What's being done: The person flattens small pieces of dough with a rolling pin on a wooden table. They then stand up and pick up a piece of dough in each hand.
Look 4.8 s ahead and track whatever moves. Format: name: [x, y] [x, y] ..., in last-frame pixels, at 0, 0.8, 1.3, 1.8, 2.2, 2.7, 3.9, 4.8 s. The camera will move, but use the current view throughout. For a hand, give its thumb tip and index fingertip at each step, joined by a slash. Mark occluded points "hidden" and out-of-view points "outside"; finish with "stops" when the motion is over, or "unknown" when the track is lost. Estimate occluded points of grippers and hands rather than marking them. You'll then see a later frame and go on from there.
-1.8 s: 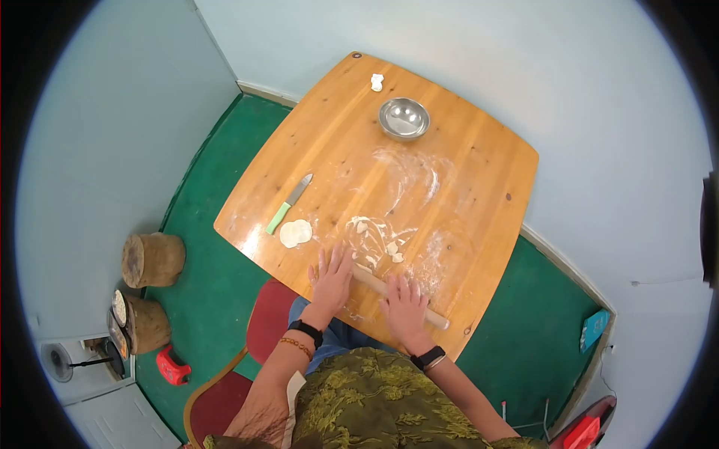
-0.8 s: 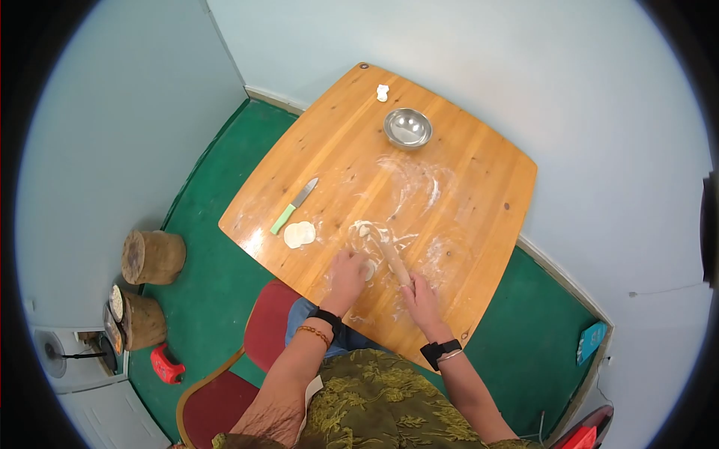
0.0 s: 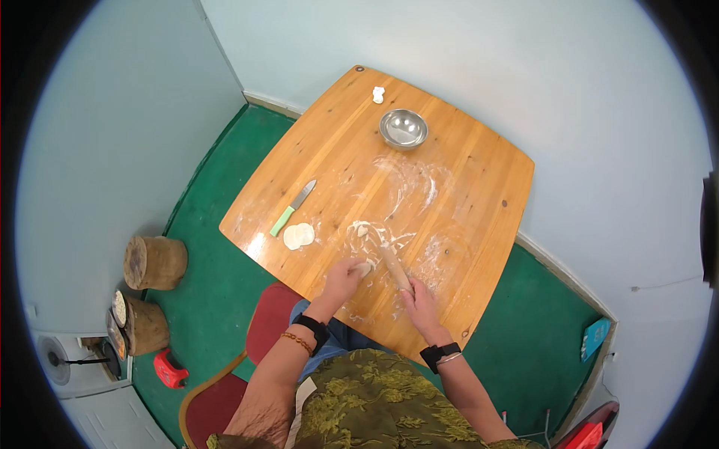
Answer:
flat round dough wrapper: [362, 268] [369, 268] [367, 274] [367, 274] [367, 274] [367, 274] [368, 275] [366, 285]
left hand: [361, 271]/[365, 261] [368, 290]/[370, 270] [360, 284]/[356, 263] [359, 282]/[358, 259] [363, 264]/[364, 244] [356, 281]/[356, 260] [367, 273]/[362, 265] [359, 304]/[370, 290]
right hand: [403, 293]/[409, 281] [403, 293]/[410, 280] [392, 301]/[394, 287] [392, 301]/[395, 280] [396, 282]/[402, 259] [386, 299]/[393, 275] [400, 285]/[405, 276] [402, 292]/[408, 283]

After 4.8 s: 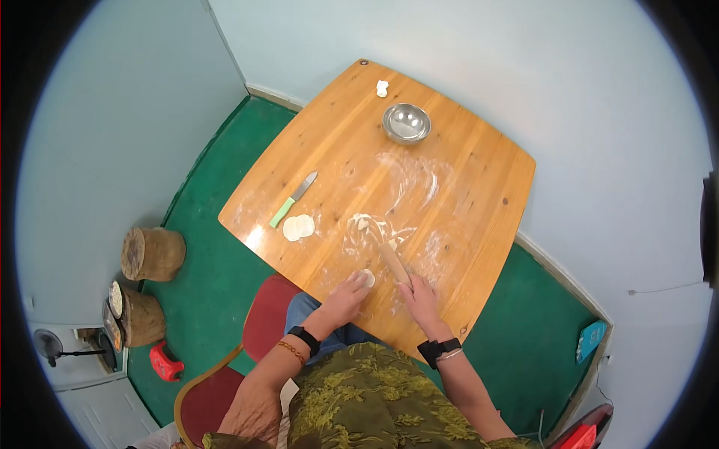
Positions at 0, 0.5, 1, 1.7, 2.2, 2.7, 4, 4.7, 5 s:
wooden rolling pin: [406, 283] [398, 302] [402, 290] [400, 293] [403, 284] [407, 286] [413, 296] stops
flat round dough wrapper: [365, 278] [363, 278] [363, 278] [363, 278] [363, 278] [364, 276] [315, 241] [295, 225] [295, 225]
small piece of dough: [363, 223] [363, 223] [363, 223] [363, 223] [363, 223] [363, 223] [363, 223] [366, 224] [351, 214]
left hand: [358, 298]/[369, 284] [349, 285]/[346, 263] [357, 261]/[350, 238] [355, 268]/[350, 244] [357, 246]/[346, 223] [364, 273]/[364, 262] [316, 230]/[317, 233] [362, 238]/[368, 230] [354, 214]/[354, 213]
right hand: [401, 287]/[407, 278] [379, 303]/[380, 284] [386, 285]/[397, 262] [376, 292]/[395, 266] [378, 280]/[395, 250] [397, 289]/[406, 273] [400, 299]/[410, 283] stops

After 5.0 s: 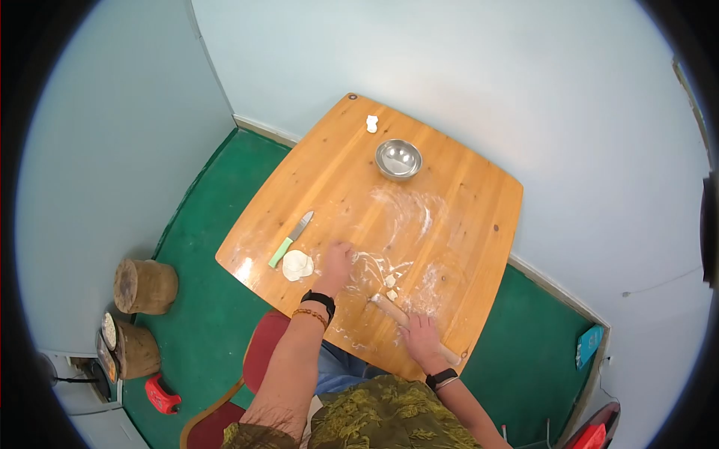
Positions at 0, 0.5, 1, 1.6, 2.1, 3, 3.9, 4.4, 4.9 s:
small piece of dough: [349, 251] [353, 277] [362, 302] [362, 312] [363, 309] [363, 313] [363, 313] [363, 313] [366, 308]
left hand: [353, 252]/[353, 251] [354, 272]/[355, 273] [360, 296]/[361, 297] [363, 313]/[361, 312] [367, 309]/[362, 308] [364, 299]/[360, 298] [363, 299]/[358, 296] [358, 291]/[355, 290] [368, 304]/[363, 303]
right hand: [401, 330]/[409, 315] [402, 329]/[410, 313] [402, 330]/[410, 314] [402, 330]/[410, 314] [403, 330]/[411, 313] [387, 325]/[392, 305] [386, 325]/[395, 299] [383, 326]/[393, 304] [398, 320]/[405, 307]

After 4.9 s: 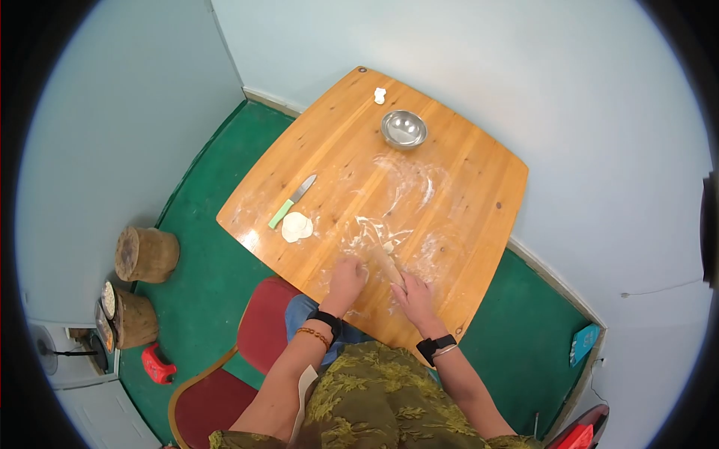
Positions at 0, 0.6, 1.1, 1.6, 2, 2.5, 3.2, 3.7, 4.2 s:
wooden rolling pin: [403, 288] [399, 312] [400, 306] [400, 302] [403, 301] [408, 290] [412, 296] stops
left hand: [364, 269]/[360, 268] [361, 279]/[357, 275] [368, 273]/[363, 271] [372, 267]/[366, 264] [372, 260]/[366, 263] [364, 275]/[363, 266] [339, 240]/[331, 239] unknown
right hand: [393, 287]/[401, 274] [382, 311]/[387, 291] [388, 301]/[400, 279] [392, 291]/[405, 269] [391, 293]/[403, 270] [400, 296]/[410, 281] [405, 300]/[416, 287] stops

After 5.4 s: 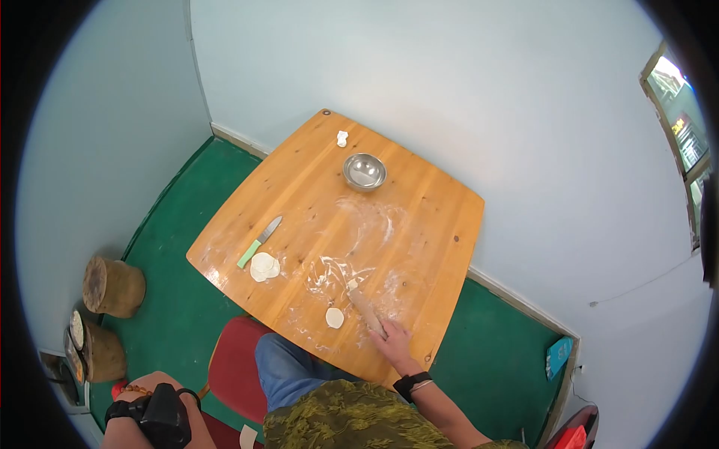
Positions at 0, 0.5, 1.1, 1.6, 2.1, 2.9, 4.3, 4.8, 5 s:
wooden rolling pin: hidden hidden [374, 327] [363, 342] [368, 338] [370, 323] [373, 329] [370, 332] [374, 323]
small piece of dough: [335, 318] [335, 318] [335, 318] [335, 318] [335, 318] [337, 315] [347, 307] [350, 301] [350, 301]

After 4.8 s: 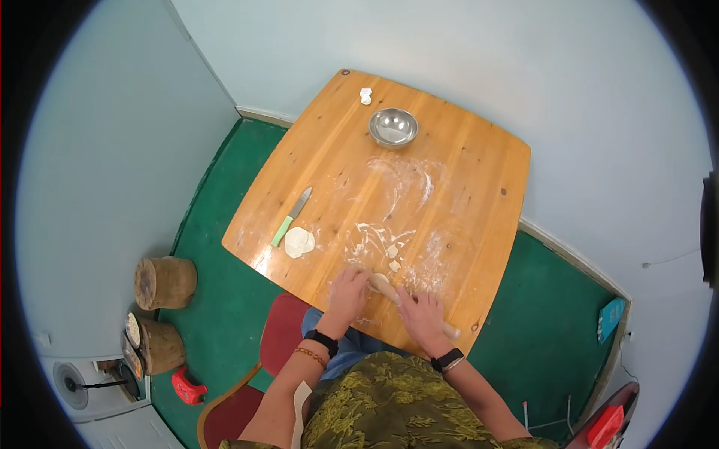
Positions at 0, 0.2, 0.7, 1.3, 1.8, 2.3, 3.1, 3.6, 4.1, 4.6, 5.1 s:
wooden rolling pin: [410, 304] [415, 293] [411, 297] [405, 305] [402, 306] [402, 304] [402, 289] [404, 291] [417, 294] stops
small piece of dough: [379, 282] [379, 282] [379, 282] [379, 282] [379, 282] [379, 282] [372, 275] [359, 283] [353, 243] [360, 268] [341, 258]
left hand: [366, 280]/[367, 274] [373, 266]/[373, 262] [368, 271]/[369, 266] [360, 286]/[358, 280] [358, 288]/[355, 282] [356, 286]/[356, 281] [363, 266]/[363, 264] [360, 271]/[364, 268] [373, 267]/[362, 246] [363, 268]/[355, 257] [344, 253]/[338, 246]
right hand: [403, 308]/[403, 287] [411, 292]/[415, 270] [405, 300]/[411, 275] [393, 318]/[398, 291] [387, 322]/[392, 297] [388, 319]/[393, 294] [396, 296]/[402, 283] [402, 289]/[394, 286] [415, 294]/[408, 291] stops

